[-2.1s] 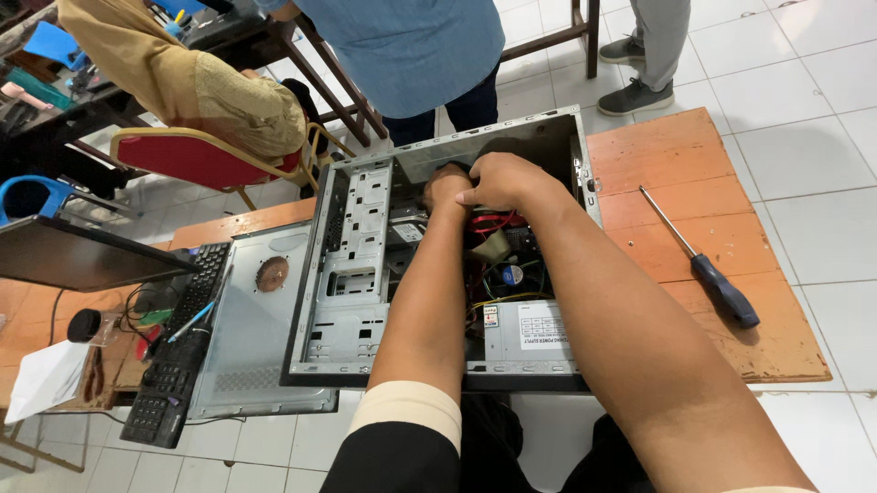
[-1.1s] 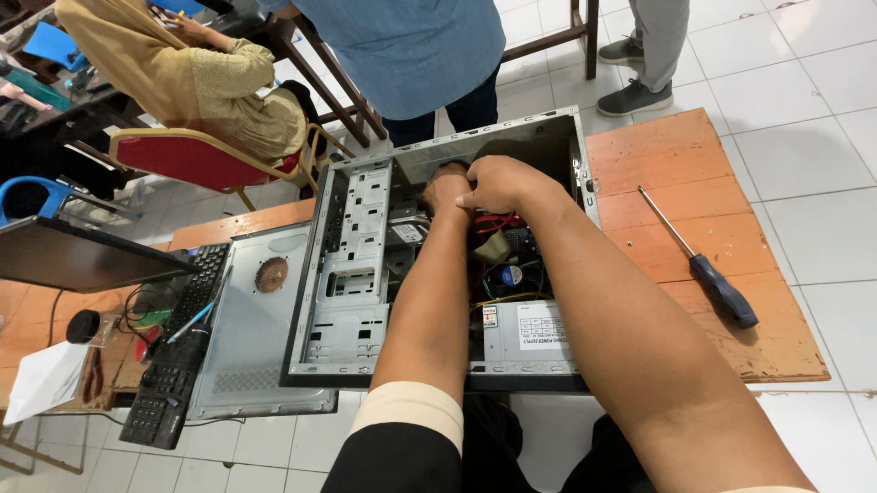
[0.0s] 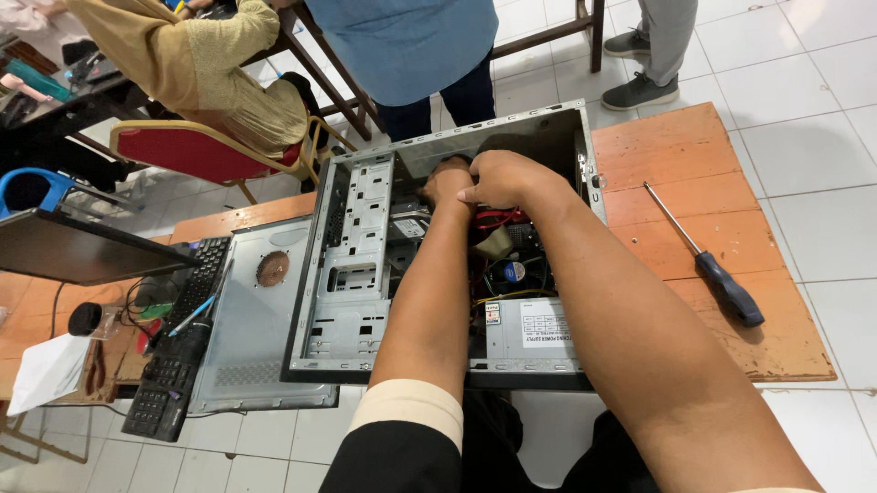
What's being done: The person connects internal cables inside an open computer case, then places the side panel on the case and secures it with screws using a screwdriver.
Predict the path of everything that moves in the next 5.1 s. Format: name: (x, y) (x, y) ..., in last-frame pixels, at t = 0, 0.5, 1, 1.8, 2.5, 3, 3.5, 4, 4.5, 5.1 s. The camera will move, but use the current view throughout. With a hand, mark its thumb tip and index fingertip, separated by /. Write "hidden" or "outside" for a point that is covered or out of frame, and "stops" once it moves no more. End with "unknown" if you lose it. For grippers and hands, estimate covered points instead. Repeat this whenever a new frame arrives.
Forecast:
left hand: (453, 166)/(462, 178) (452, 170)/(462, 178) (457, 169)/(462, 176) (401, 161)/(400, 151) (347, 298)/(354, 287) (346, 303)/(351, 291) (343, 304)/(347, 292) (271, 349)/(274, 339) (298, 394)/(295, 403) (312, 378)/(313, 370)
right hand: (458, 197)/(473, 178) (450, 196)/(467, 175) (452, 193)/(471, 174) (484, 118)/(485, 128) (493, 136)/(491, 139) (489, 146)/(491, 152) (485, 146)/(486, 151) (484, 150)/(483, 154) (480, 152)/(480, 153) (479, 159)/(477, 158)

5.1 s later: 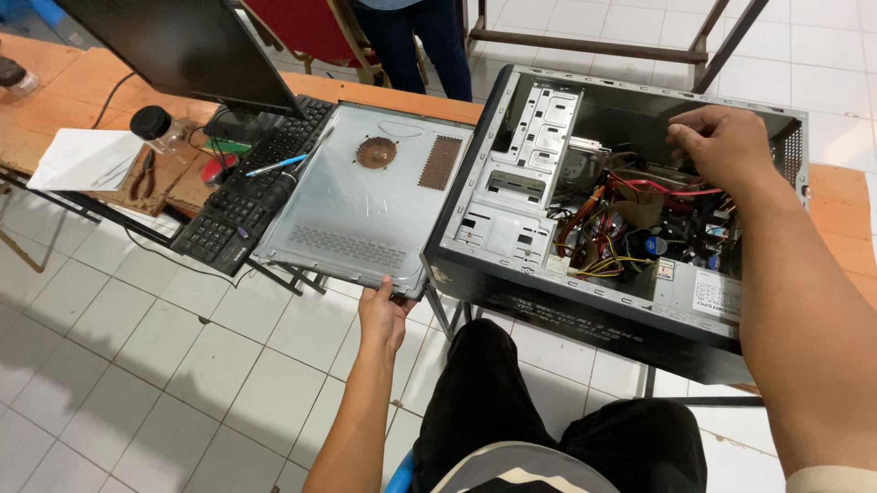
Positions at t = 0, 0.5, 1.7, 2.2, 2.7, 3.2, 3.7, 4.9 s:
computer case side panel: (367, 196) (369, 193) (383, 169) (395, 165) (415, 136) (511, 133) (618, 169) (690, 78)
left hand: (387, 275)/(386, 269) (379, 267)/(381, 270) (358, 247)/(360, 253) (356, 241)/(364, 223) (357, 234)/(373, 226) (407, 261)/(418, 221) (412, 252)/(416, 224) outside
right hand: (675, 130)/(669, 130) (669, 132)/(664, 131) (660, 142)/(659, 138) (658, 146)/(657, 140) (665, 130)/(663, 122) (670, 115)/(705, 75) (705, 78)/(740, 46) unknown

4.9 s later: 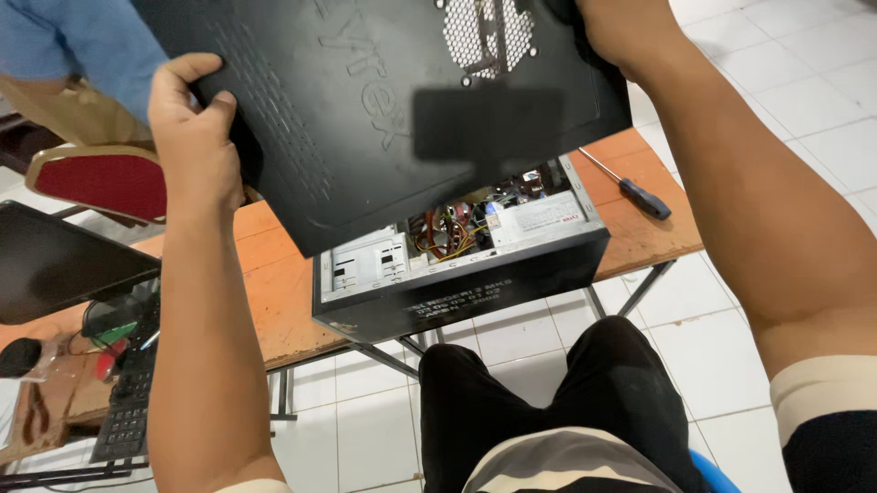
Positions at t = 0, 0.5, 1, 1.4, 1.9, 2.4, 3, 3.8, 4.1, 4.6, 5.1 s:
computer case side panel: (404, 89) (450, 141) (458, 158) (465, 168) (467, 179) (471, 179) (469, 177) stops
left hand: (226, 102)/(215, 65) (311, 156)/(316, 136) (335, 169)/(338, 155) (343, 176)/(346, 164) (354, 186)/(354, 175) (363, 187)/(357, 174) (377, 185)/(359, 170) (375, 186)/(358, 172) (374, 187)/(356, 172) (378, 188)/(358, 172) (426, 185)/(401, 163)

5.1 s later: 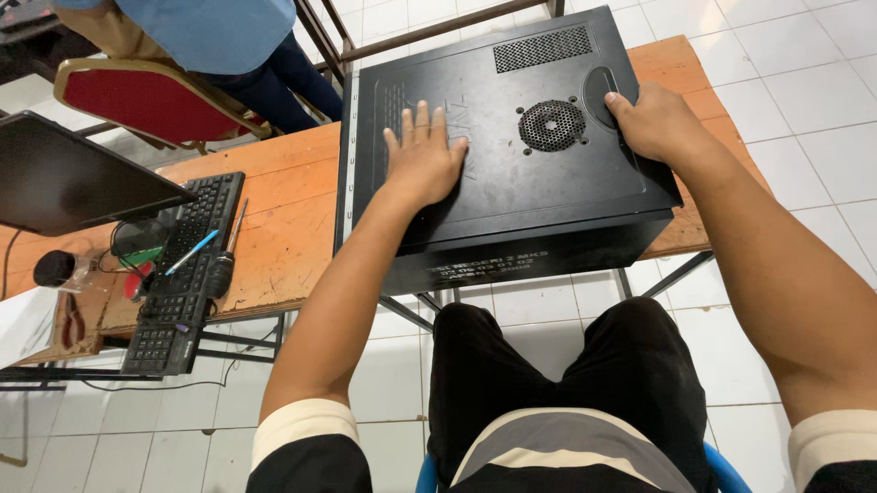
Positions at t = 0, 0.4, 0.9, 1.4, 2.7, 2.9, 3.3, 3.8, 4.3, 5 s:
computer case side panel: (507, 134) (507, 134) (506, 137) (493, 138) (500, 135) (496, 133) (493, 139) (493, 136) (497, 139) (492, 147)
left hand: (465, 136)/(439, 107) (565, 150)/(543, 107) (494, 228)/(467, 179) (428, 264)/(422, 238) (395, 155)/(350, 128) (380, 153)/(347, 128) (374, 154)/(355, 133) (371, 152)/(354, 128) (371, 153)/(356, 125) (372, 158)/(352, 118)
right hand: (611, 93)/(631, 111) (612, 93)/(647, 62) (591, 90)/(620, 48) (514, 72)/(520, 32) (584, 87)/(609, 47) (602, 90)/(613, 63) (594, 89)/(599, 58) (594, 91)/(602, 56) (595, 89)/(603, 50) (669, 124)/(665, 112)

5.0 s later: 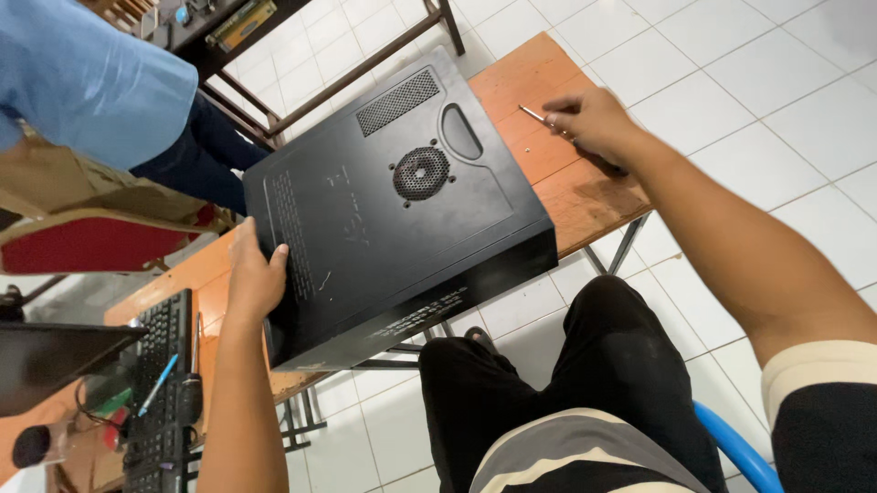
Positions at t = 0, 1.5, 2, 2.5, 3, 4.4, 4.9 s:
screwdriver with dark blue handle: (575, 140) hidden (608, 120) (608, 120) (608, 120) hidden (598, 140)
small metal screw: (528, 149) hidden hidden hidden hidden (511, 77) (510, 79)
left hand: (284, 246)/(254, 215) (510, 183)/(504, 143) (513, 181)/(507, 140) (512, 184)/(505, 142) (514, 182)/(506, 142) (511, 80)/(510, 75) (496, 82)/(492, 76)
right hand: (548, 122)/(542, 110) (527, 100)/(530, 94) (521, 105)/(524, 104) (521, 105)/(523, 105) (522, 103)/(524, 106) (505, 74)/(506, 82) (592, 155)/(598, 133)

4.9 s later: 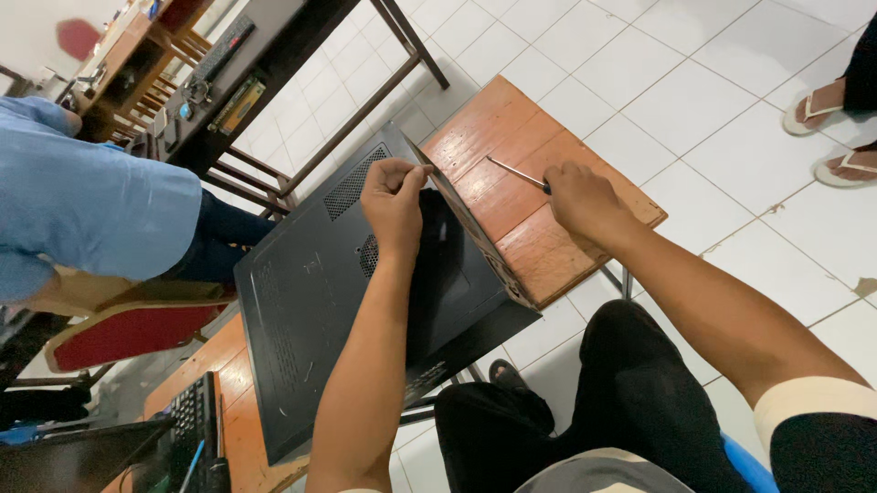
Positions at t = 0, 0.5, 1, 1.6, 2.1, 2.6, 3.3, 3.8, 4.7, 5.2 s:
screwdriver with dark blue handle: (548, 188) (510, 200) (505, 202) (499, 204) (503, 203) (503, 204) (521, 207) (542, 202) (596, 155) (599, 164)
small metal screw: (430, 167) (414, 152) (403, 157) (395, 162) (400, 165) (396, 165) (415, 169) (430, 173) (477, 193) (491, 233)
left hand: (418, 170)/(412, 167) (401, 162)/(397, 160) (394, 165)/(393, 156) (389, 165)/(390, 156) (392, 168)/(394, 158) (392, 168)/(395, 157) (408, 171)/(411, 159) (424, 173)/(426, 168) (473, 198)/(470, 198) (491, 236)/(485, 237)
right hand: (549, 200)/(552, 177) (517, 216)/(513, 193) (512, 218)/(507, 197) (508, 220)/(502, 198) (510, 219)/(504, 198) (510, 221)/(505, 199) (527, 224)/(527, 199) (579, 226)/(577, 184) (651, 127)/(667, 114) (648, 124)/(661, 106)

